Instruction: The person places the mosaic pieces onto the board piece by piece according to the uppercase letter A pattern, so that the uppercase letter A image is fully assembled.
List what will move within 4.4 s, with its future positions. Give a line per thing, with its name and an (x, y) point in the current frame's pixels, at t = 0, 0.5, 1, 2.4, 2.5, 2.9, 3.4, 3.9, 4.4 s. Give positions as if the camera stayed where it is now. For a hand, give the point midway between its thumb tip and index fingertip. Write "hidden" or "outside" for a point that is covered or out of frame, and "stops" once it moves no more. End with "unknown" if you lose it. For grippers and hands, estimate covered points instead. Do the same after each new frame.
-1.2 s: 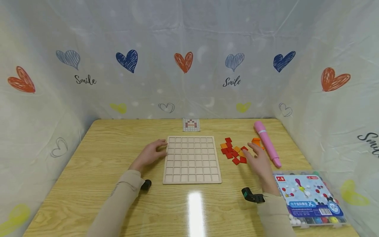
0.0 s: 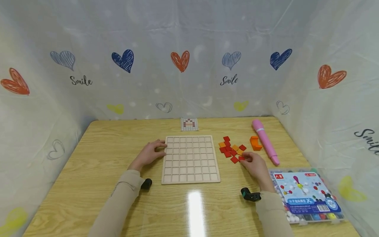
red square mosaic tile: (241, 159) (241, 160) (241, 157) (192, 139) stops
right hand: (241, 157) (240, 160) (239, 157) (191, 139) (190, 139) (189, 139) (189, 139) (195, 138) (220, 151)

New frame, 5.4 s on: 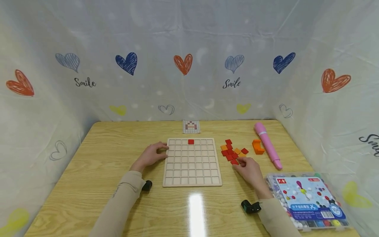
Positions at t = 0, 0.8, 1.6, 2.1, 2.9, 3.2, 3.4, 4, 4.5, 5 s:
red square mosaic tile: (235, 163) (235, 163) (233, 162) (226, 156) (195, 149) (187, 148) stops
right hand: (234, 162) (234, 163) (231, 161) (224, 155) (194, 148) (187, 146) (185, 147) (183, 148) (183, 148) (188, 148)

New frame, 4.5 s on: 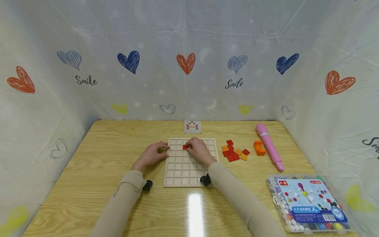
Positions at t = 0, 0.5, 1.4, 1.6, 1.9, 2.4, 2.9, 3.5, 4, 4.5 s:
red square mosaic tile: (231, 159) (231, 159) (231, 159) (231, 159) (231, 159) (228, 160) (228, 160) (228, 160) (228, 161) (222, 153)
right hand: (184, 148) (190, 148) (234, 162) (234, 161) (232, 159) (229, 161) (230, 162) (227, 161) (227, 161) (222, 153)

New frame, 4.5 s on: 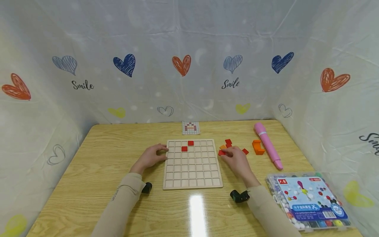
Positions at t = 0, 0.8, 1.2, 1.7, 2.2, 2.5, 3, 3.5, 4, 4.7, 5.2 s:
red square mosaic tile: (221, 153) (207, 149) (201, 149) (198, 149) stops
right hand: (220, 153) (206, 149) (201, 148) (197, 147) (196, 148) (196, 148) (195, 148) (211, 150) (234, 159) stops

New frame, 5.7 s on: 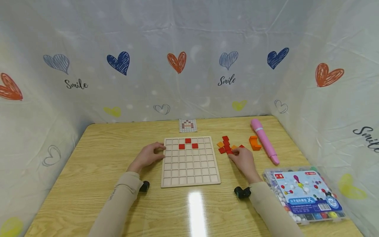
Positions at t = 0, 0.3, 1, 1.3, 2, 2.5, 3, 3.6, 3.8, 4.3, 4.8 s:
red square mosaic tile: (229, 152) (229, 155) (228, 153) (223, 148) (197, 146) (176, 153) stops
right hand: (229, 153) (230, 155) (228, 153) (221, 148) (195, 147) (176, 152) (174, 152) (178, 151) (189, 153) (216, 154) (225, 153)

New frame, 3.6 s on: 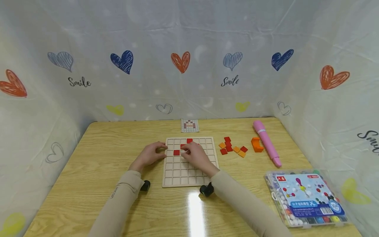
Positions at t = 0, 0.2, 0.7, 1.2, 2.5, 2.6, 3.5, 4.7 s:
red square mosaic tile: (224, 151) (224, 151) (224, 151) (224, 151) (225, 155) (225, 156) (226, 156) (187, 157)
right hand: (180, 152) (191, 153) (218, 155) (227, 154) (223, 154) (223, 155) (224, 156) (185, 157)

